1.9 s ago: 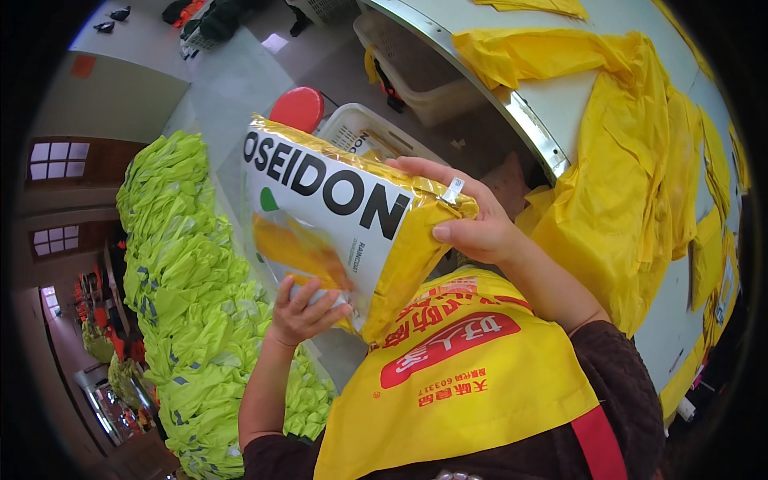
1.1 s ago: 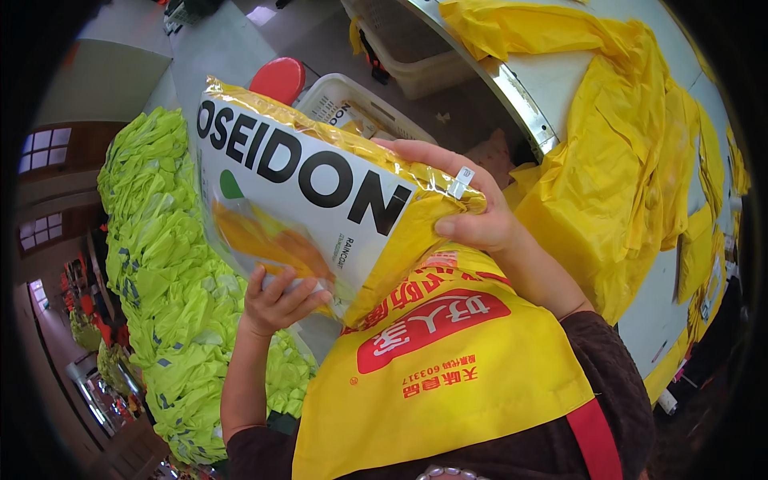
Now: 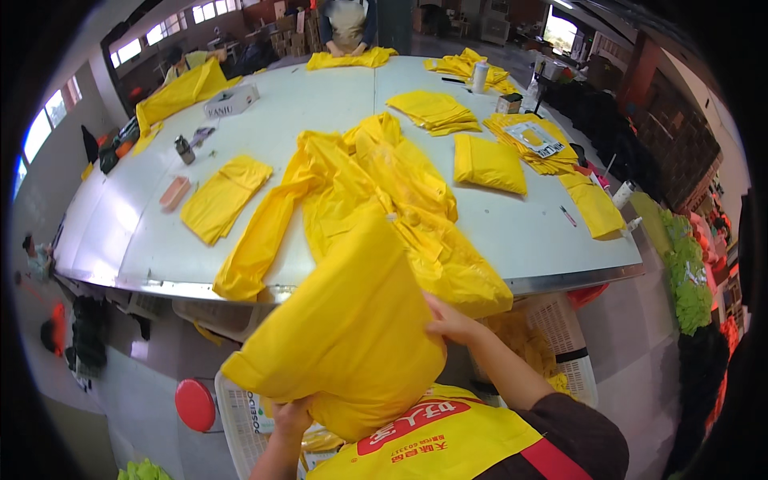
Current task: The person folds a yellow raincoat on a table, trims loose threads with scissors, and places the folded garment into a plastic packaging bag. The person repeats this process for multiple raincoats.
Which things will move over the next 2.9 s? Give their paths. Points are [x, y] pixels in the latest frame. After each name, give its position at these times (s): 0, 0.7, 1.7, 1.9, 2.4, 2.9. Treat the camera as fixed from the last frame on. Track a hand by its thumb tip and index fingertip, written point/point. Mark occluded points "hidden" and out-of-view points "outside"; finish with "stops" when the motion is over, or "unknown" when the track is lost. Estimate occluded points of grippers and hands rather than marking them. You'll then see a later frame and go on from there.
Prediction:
yellow POSEIDON packaging bag: [348, 330] [506, 146] [506, 156] stops
stack of yellow hoods: [434, 112] [434, 112] [430, 106] [432, 108] [446, 119] [377, 95]
left hand: [314, 396]/[304, 371] [444, 199]/[435, 188] [402, 240]/[397, 230] [404, 240]/[399, 229] [404, 235]/[399, 223] [415, 254]/[411, 250]
right hand: [422, 327]/[409, 290] [548, 168]/[538, 165] [441, 126]/[460, 137] [444, 128]/[458, 136] [483, 144]/[486, 144] [396, 104]/[404, 101]

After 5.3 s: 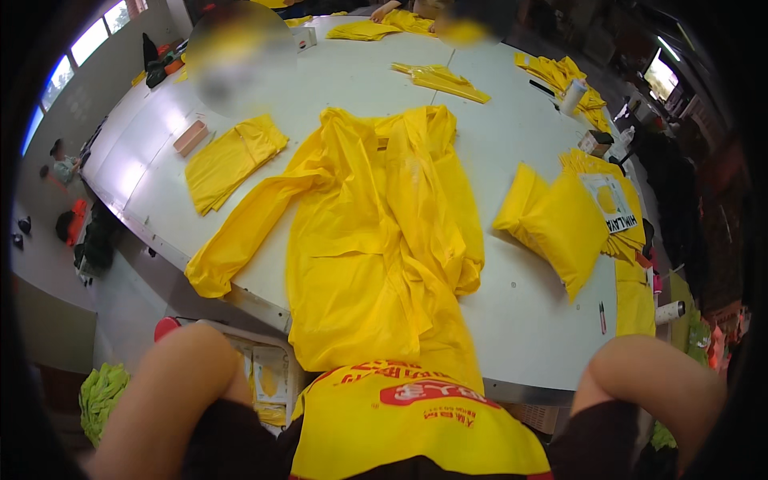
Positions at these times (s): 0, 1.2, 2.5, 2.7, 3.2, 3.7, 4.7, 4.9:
yellow POSEIDON packaging bag: [566, 230] [566, 230] [560, 239] [535, 254] [470, 299] [465, 302] [459, 282] [462, 292]
unfolded yellow raincoat: [378, 234] [376, 242] [351, 225] stops

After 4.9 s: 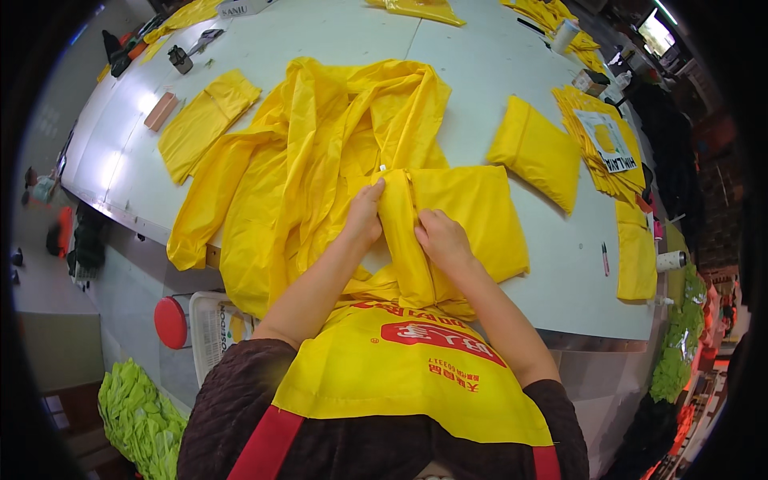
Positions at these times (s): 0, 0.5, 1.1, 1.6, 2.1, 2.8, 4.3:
yellow POSEIDON packaging bag: [456, 228] [463, 228] [476, 230] [478, 253] [482, 249] [525, 188] [508, 184]
folded yellow raincoat: hidden hidden hidden [482, 233] [515, 210] [546, 201] [519, 276]
left hand: [378, 180]/[392, 180] [397, 195]/[419, 194] [437, 212]/[463, 209] [446, 221]/[470, 217] [450, 199]/[467, 206] [463, 275]/[476, 275] [508, 223]/[518, 220]
right hand: [419, 229]/[422, 218] [420, 250]/[443, 200] [456, 264]/[482, 212] [485, 260]/[482, 221] [510, 225]/[505, 215] [565, 160]/[559, 151] [510, 274]/[535, 243]

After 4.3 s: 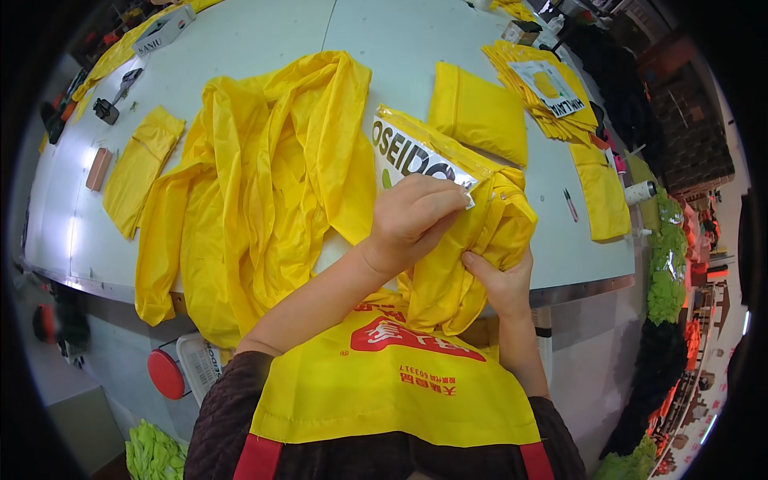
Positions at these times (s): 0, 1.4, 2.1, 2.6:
yellow POSEIDON packaging bag: [432, 166] [437, 227] [346, 220] [337, 201]
folded yellow raincoat: [478, 252] [567, 230] [496, 247] [493, 234]
left hand: [450, 202]/[459, 198] [331, 122]/[359, 125] [249, 123]/[258, 127] [235, 107]/[234, 116]
right hand: [467, 253]/[487, 213] [533, 249]/[515, 224] [508, 257]/[512, 217] [512, 246]/[512, 205]

